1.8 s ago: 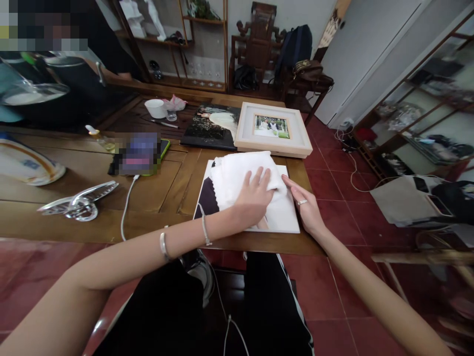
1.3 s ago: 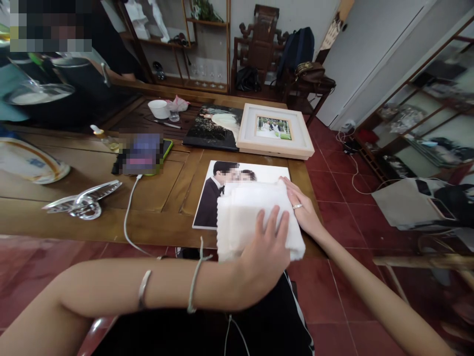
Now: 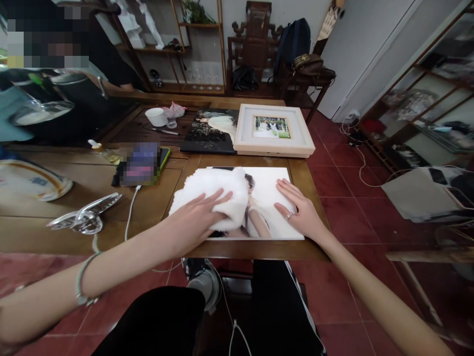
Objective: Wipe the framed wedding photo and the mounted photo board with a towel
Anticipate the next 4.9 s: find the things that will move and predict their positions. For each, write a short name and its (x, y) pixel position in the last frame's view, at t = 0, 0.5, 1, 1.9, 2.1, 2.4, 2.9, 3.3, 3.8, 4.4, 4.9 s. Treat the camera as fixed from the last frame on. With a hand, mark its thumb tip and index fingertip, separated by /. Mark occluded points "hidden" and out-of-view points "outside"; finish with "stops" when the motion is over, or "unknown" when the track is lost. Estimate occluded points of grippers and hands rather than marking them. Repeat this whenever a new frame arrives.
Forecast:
white towel: (211, 198) (215, 185) (208, 188) (203, 173) (208, 177) (225, 224) (204, 170) (224, 201) (204, 173) (213, 182) (204, 225)
left hand: (209, 221)/(227, 221) (221, 209)/(233, 203) (216, 209)/(228, 205) (221, 189)/(227, 182) (222, 198)/(228, 193) (238, 258)/(246, 250) (222, 186)/(227, 180) (234, 232)/(241, 226) (221, 194)/(224, 189) (230, 203)/(238, 195) (215, 255)/(230, 247)

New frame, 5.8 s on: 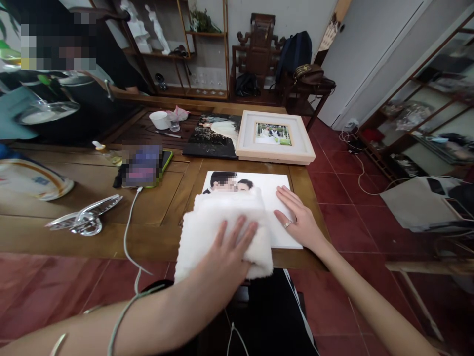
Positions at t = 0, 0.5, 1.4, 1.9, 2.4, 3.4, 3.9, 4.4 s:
white towel: (224, 237) (234, 180) (238, 189) (248, 199) (252, 246) (214, 230) (227, 197) (233, 188)
left hand: (243, 264)/(251, 255) (250, 202)/(257, 194) (258, 212)/(263, 207) (274, 225)/(277, 214) (279, 285)/(280, 274) (212, 259)/(237, 256) (244, 221)/(255, 215) (248, 208)/(259, 201)
right hand: (276, 211)/(273, 191) (276, 211)/(274, 191) (280, 208)/(274, 191) (291, 202)/(282, 186) (287, 203)/(281, 187) (278, 209)/(274, 190) stops

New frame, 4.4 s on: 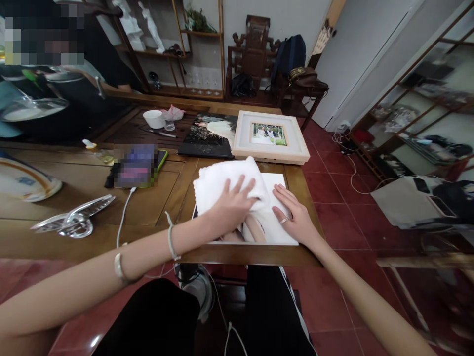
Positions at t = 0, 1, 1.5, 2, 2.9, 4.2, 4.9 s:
white towel: (230, 187) (216, 174) (214, 251) (201, 179) (204, 175) (231, 200) (239, 207)
left hand: (245, 207)/(255, 200) (219, 185)/(230, 180) (225, 274)/(233, 272) (204, 198)/(218, 194) (204, 192)/(216, 193) (248, 223)/(258, 214) (262, 231)/(267, 222)

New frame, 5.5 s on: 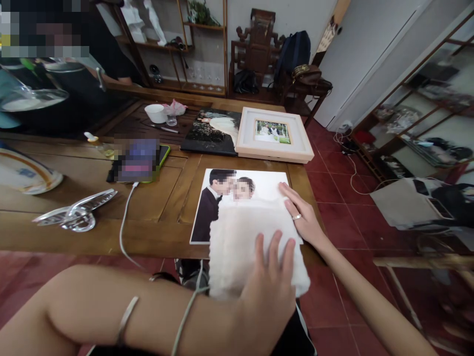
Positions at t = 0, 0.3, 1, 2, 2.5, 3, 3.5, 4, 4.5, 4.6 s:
white towel: (256, 249) (236, 198) (222, 172) (210, 182) (189, 256) (209, 173) (224, 233) (230, 196) (239, 189) (240, 178)
left hand: (294, 281)/(291, 262) (253, 220)/(265, 211) (231, 183)/(242, 184) (202, 203)/(226, 200) (205, 280)/(213, 285) (209, 191)/(228, 188) (234, 268)/(250, 255) (249, 218)/(257, 211) (253, 210)/(265, 204) (250, 197)/(264, 191)
right hand: (287, 200)/(279, 185) (278, 206)/(273, 189) stops

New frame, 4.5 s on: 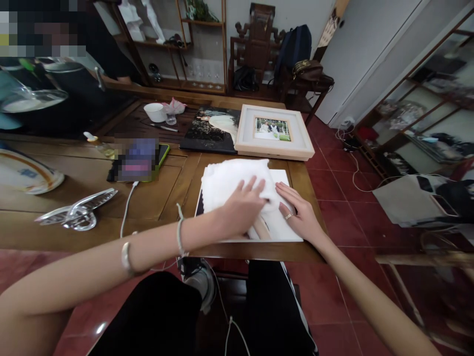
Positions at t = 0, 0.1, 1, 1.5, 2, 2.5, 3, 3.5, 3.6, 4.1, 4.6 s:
white towel: (238, 187) (239, 176) (249, 191) (236, 221) (264, 172) (210, 174) (206, 241) (203, 171) (204, 192) (227, 191) (237, 228)
left hand: (252, 208)/(265, 202) (250, 195)/(263, 189) (272, 216)/(278, 203) (261, 244)/(265, 235) (271, 184)/(282, 190) (206, 190)/(227, 187) (220, 266)/(229, 268) (204, 189)/(222, 188) (212, 208)/(224, 208) (238, 213)/(250, 207) (264, 255)/(259, 247)
right hand: (278, 203)/(273, 188) (279, 203)/(273, 188) (294, 196)/(283, 181) (280, 202)/(275, 186) stops

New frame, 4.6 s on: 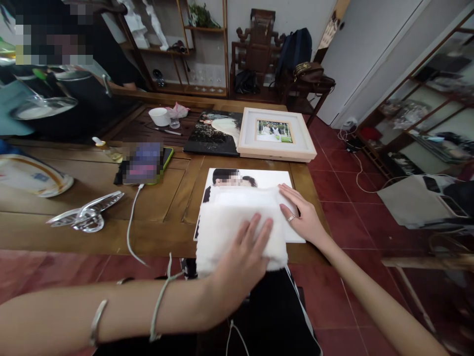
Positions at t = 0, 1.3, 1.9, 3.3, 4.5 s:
white towel: (241, 230) (248, 187) (219, 238) (219, 179) (248, 232)
left hand: (268, 257)/(263, 249) (270, 208)/(274, 201) (241, 267)/(248, 262) (228, 198)/(242, 196) (272, 258)/(275, 249)
right hand: (281, 205)/(276, 188) (295, 197)/(284, 184) (280, 206)/(277, 185) (280, 207)/(276, 186) (283, 203)/(274, 188)

